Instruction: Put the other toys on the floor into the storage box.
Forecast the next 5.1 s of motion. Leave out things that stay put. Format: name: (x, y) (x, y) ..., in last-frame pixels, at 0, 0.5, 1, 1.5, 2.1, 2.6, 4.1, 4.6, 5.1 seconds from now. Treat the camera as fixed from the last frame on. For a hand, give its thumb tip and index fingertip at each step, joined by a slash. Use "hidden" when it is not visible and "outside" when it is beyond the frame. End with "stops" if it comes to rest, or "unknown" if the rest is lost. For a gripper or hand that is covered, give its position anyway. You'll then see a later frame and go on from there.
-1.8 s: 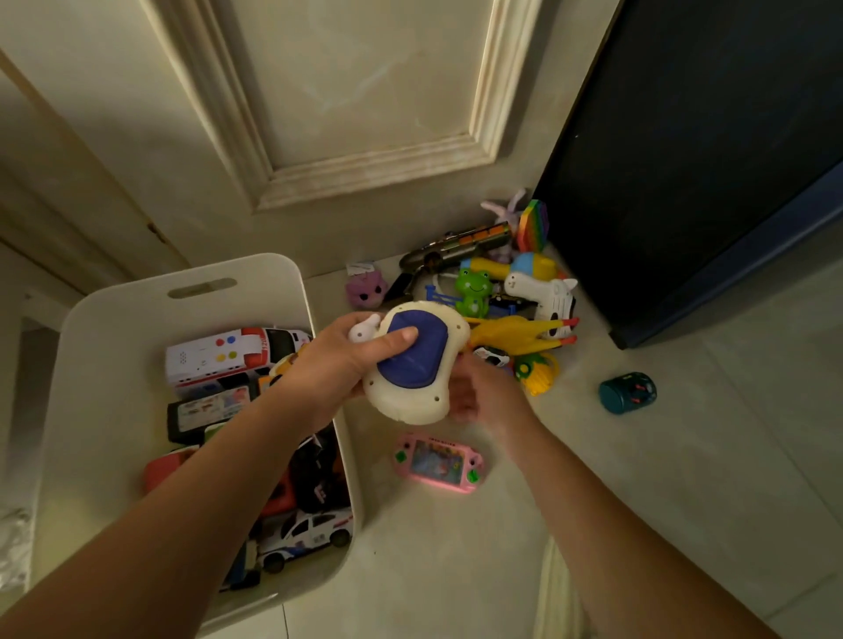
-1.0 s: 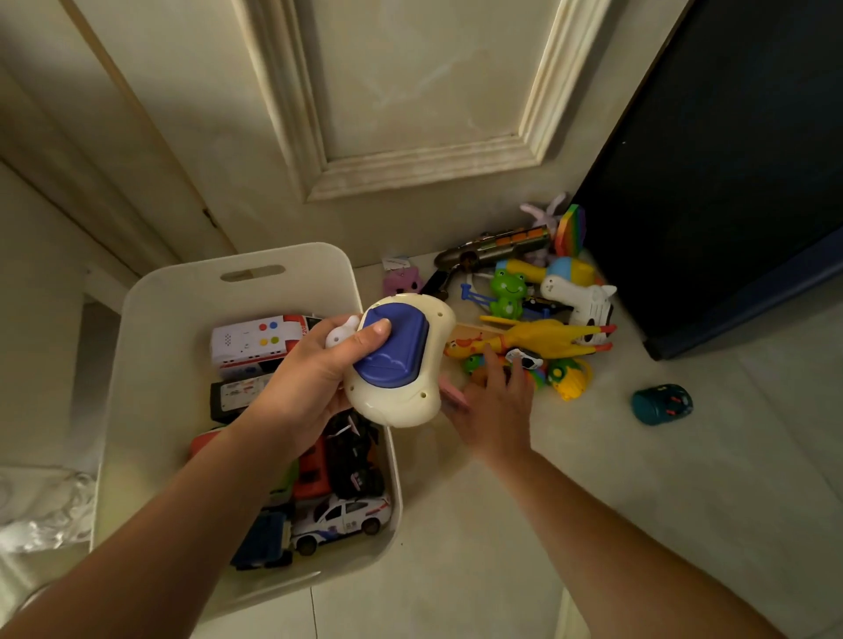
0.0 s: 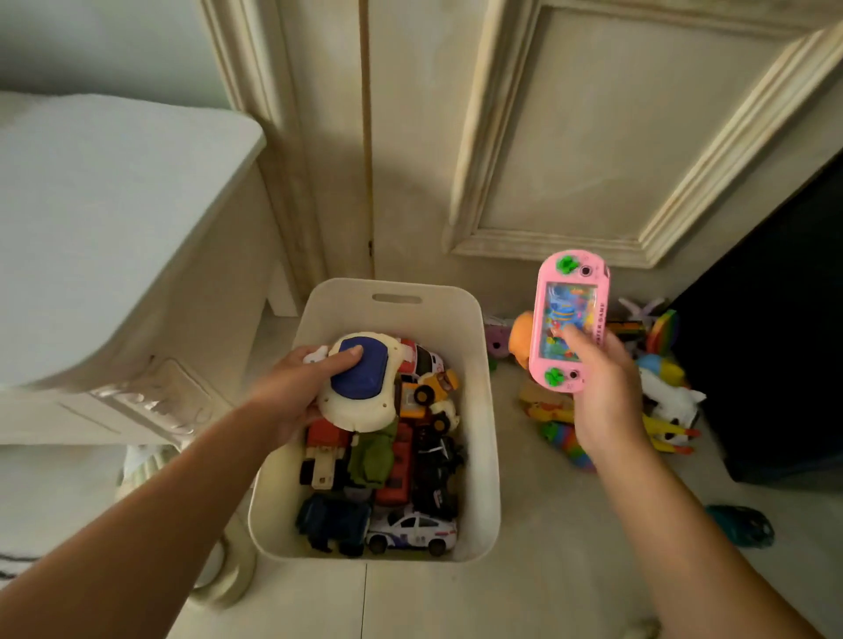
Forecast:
cream and blue game toy: (361, 378) (360, 435) (333, 517) (337, 515) (329, 505) stops
pink handheld water game: (569, 320) (454, 364) (407, 440) (421, 435) (430, 426) (355, 377) (335, 361) stops
orange animal toy: (522, 339) (426, 394) (400, 478) (401, 510) stops
yellow rubber chicken: (652, 430) (652, 430) (652, 430) (652, 430) (652, 430) (652, 430) (607, 412) (542, 400) (555, 407)
left hand: (365, 352)/(355, 355) (377, 423)/(371, 384) (335, 523)/(368, 470) (337, 527)/(358, 437) (402, 465)/(389, 433) (407, 505)/(408, 496) (566, 431)/(562, 409) (561, 370)/(539, 375) (579, 368)/(552, 383)
right hand: (558, 326)/(552, 316) (454, 373)/(445, 362) (408, 451)/(409, 450) (432, 455)/(441, 445) (446, 457)/(452, 429) (354, 389)/(356, 378) (639, 419)/(635, 392) (569, 403)/(566, 412) (551, 465)/(570, 441)

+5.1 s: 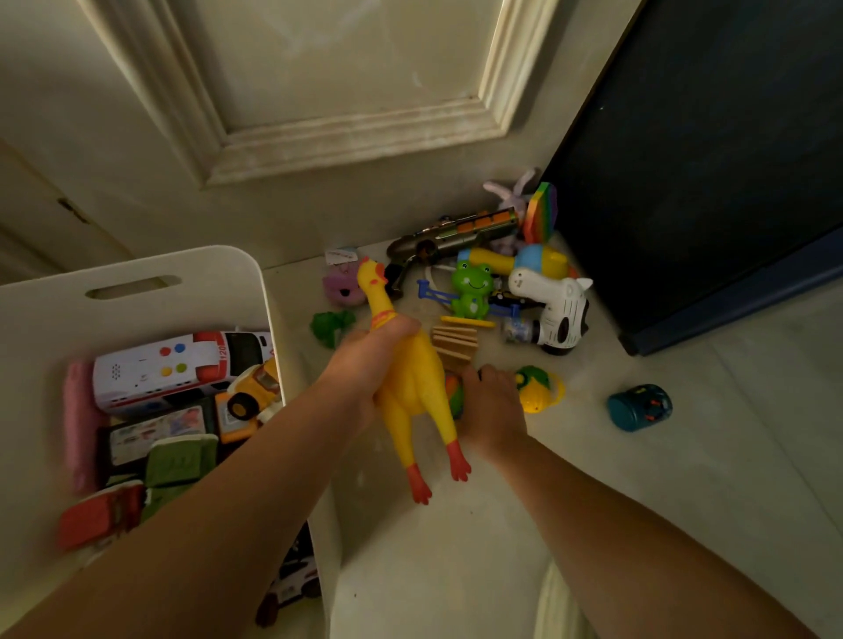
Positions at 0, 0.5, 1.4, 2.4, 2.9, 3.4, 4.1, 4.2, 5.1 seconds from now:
yellow rubber chicken: (410, 375) (414, 364) (21, 512) (64, 484) (114, 449) (176, 477) (281, 479) (283, 486) (279, 477)
rainbow caterpillar toy: (454, 394) (500, 373) (169, 386) (200, 353) (234, 362) stops
yellow and green round toy: (537, 389) (528, 417) hidden (223, 459) stops
left hand: (427, 315)/(410, 334) (427, 312)/(441, 322) (5, 440)/(74, 422) (33, 432)/(68, 391) (64, 393)/(72, 367) (140, 405)/(170, 402) (263, 484)/(267, 444) (253, 480)/(258, 439) (511, 403)/(503, 366)
right hand: (442, 420)/(460, 382) (480, 384)/(493, 366) (121, 375)/(126, 367) (238, 380)/(221, 317) (60, 385)/(117, 379) (137, 495)/(194, 454) (266, 481)/(274, 463) (263, 484)/(266, 470) (602, 409)/(621, 384)

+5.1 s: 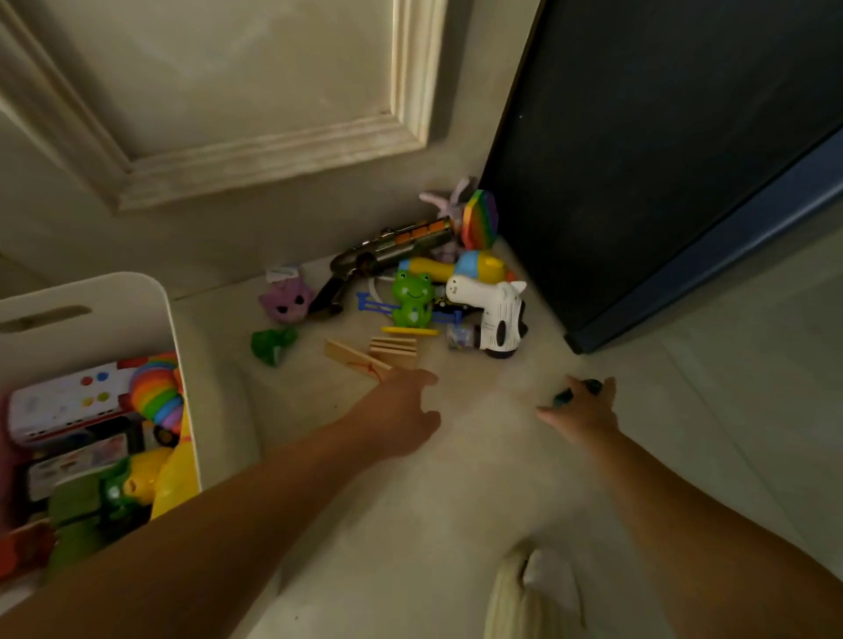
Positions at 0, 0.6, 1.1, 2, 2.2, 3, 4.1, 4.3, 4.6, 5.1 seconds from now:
dark teal cylindrical toy: (578, 393) (320, 360) (307, 338) outside outside outside outside outside outside outside
white cow bubble gun: (494, 311) (494, 311) (485, 308) (138, 337) (71, 402) (34, 399) (66, 412) stops
left hand: (437, 409)/(433, 373) (348, 331)/(320, 332) (325, 307)/(317, 308) outside outside outside outside/(45, 596) outside/(36, 596) outside/(35, 610) outside/(47, 471)
right hand: (544, 408)/(564, 382) (407, 320)/(410, 296) (474, 324)/(512, 285) (57, 378)/(193, 265) (20, 433)/(124, 328) (4, 456)/(38, 374) outside/(106, 588) (135, 637)/(130, 586) (152, 625)/(128, 568) (128, 410)/(75, 424)

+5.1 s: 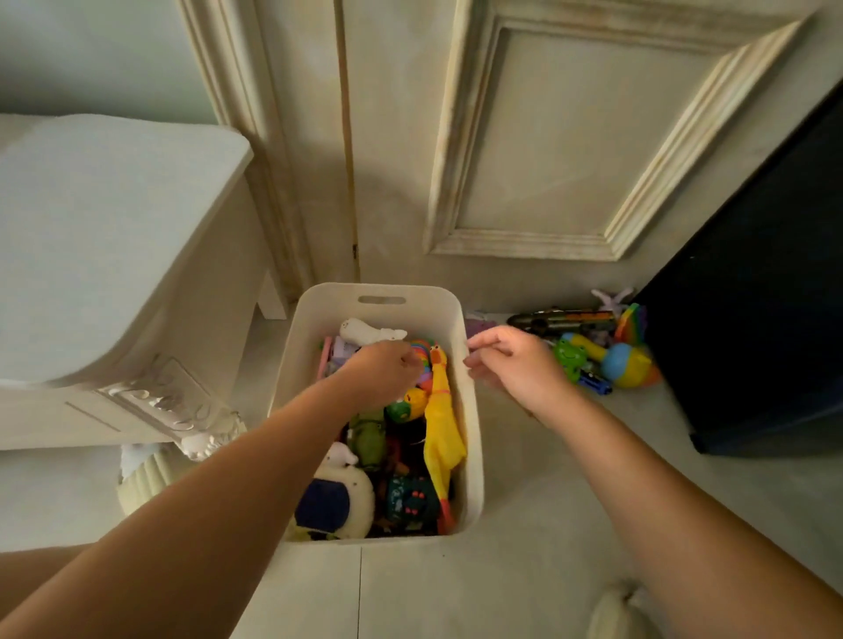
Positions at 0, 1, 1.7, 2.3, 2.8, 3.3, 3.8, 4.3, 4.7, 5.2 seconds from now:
bamboo clappers with red string: (532, 394) (527, 390) (500, 350) (493, 346) (496, 282) (319, 303) (298, 360) (398, 389) (402, 418) (390, 424)
dark and orange toy gun: (560, 321) (560, 321) (560, 321) (552, 322) (555, 284) (392, 334) (344, 372) (344, 352) stops
green frog balance toy: (570, 358) (580, 374) (585, 383) stops
left hand: (416, 362)/(419, 371) (520, 360)/(510, 339) (517, 336)/(508, 351) (510, 329)/(509, 343) (521, 272)/(524, 282) (325, 326)/(323, 324) (303, 376)/(296, 363) (405, 434)/(399, 402) (366, 479)/(375, 422) (332, 469)/(356, 427)
right hand: (482, 352)/(465, 349) (538, 399)/(545, 378) (544, 343)/(530, 347) (510, 344)/(513, 337) (526, 339)/(516, 313) (434, 415)/(415, 386) (387, 427)/(370, 405) (381, 375)/(389, 376) (399, 410)/(404, 395) (399, 422)/(392, 410)

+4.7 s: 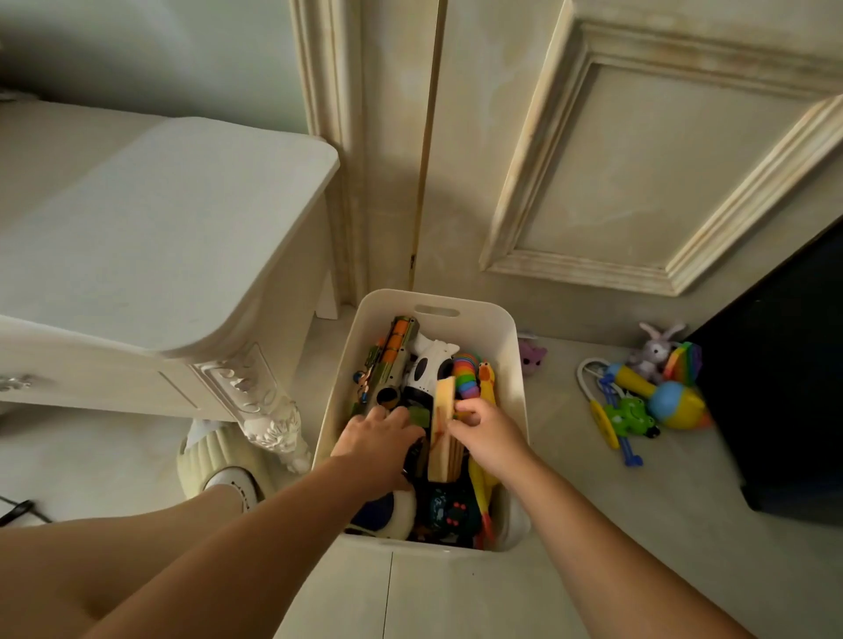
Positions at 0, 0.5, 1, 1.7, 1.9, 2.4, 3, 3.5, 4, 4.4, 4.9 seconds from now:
yellow and blue toy microphone: (666, 401) (666, 401) (666, 401) (663, 387) (646, 383) (599, 353) (594, 338) (563, 288) (472, 309) (367, 375) (375, 403)
lilac plush bunny: (653, 352) (653, 352) (653, 352) (653, 352) (653, 352) (655, 343) (664, 351) (633, 317) (545, 373) (466, 455) (442, 478)
rainbow pop-it toy: (684, 364) (684, 364) (684, 364) (684, 364) (684, 364) (688, 357) (658, 339) (614, 312) (520, 361) (435, 453) (418, 496)
left hand: (410, 484)/(422, 429) (378, 469)/(401, 432) (586, 421)/(600, 404) (601, 399)/(594, 365) (621, 389)/(597, 347) (610, 379)/(607, 378) (599, 370)/(590, 364) (572, 340)/(566, 338) (485, 352)/(471, 357) (375, 401)/(368, 418) (384, 434)/(372, 449)
right hand: (448, 420)/(452, 406) (447, 432)/(439, 420) (655, 427)/(653, 411) (654, 395)/(691, 378) (643, 397)/(659, 358) (640, 344)/(660, 337) (661, 341)/(680, 335) (637, 301)/(647, 292) (539, 369)/(552, 353) (466, 453)/(455, 424) (430, 457)/(421, 443)

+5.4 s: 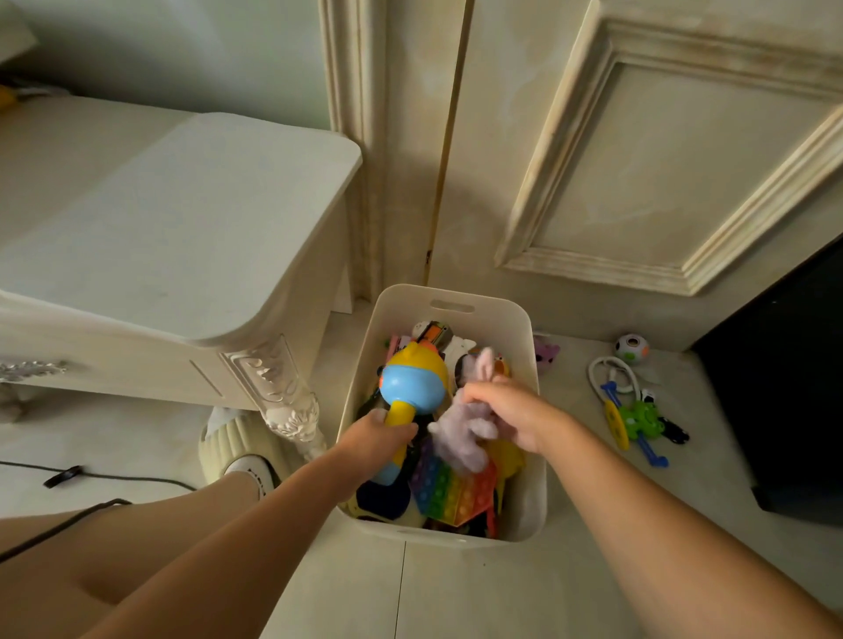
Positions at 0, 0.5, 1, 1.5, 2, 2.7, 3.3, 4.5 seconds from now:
yellow and blue toy microphone: (411, 390) (413, 360) (489, 353) stops
lilac plush bunny: (466, 422) (438, 417) (442, 430) (435, 434) (418, 407) (418, 407) hidden hidden
green frog balance toy: (640, 419) (640, 419) (640, 419) (640, 419) (640, 419) (635, 418) (611, 409) (582, 348)
left hand: (413, 420)/(402, 427) (420, 385)/(410, 394) (459, 400)/(450, 368) (450, 396)/(443, 365) (496, 366)/(480, 348) (598, 423)/(595, 402) (606, 392)/(575, 372) (595, 345)/(589, 345)
right hand: (451, 398)/(452, 386) (453, 349)/(450, 366) (473, 333)/(516, 318) (470, 368)/(511, 330) (503, 374)/(528, 352) (613, 426)/(653, 407) (591, 413)/(610, 390) (632, 383)/(657, 390)

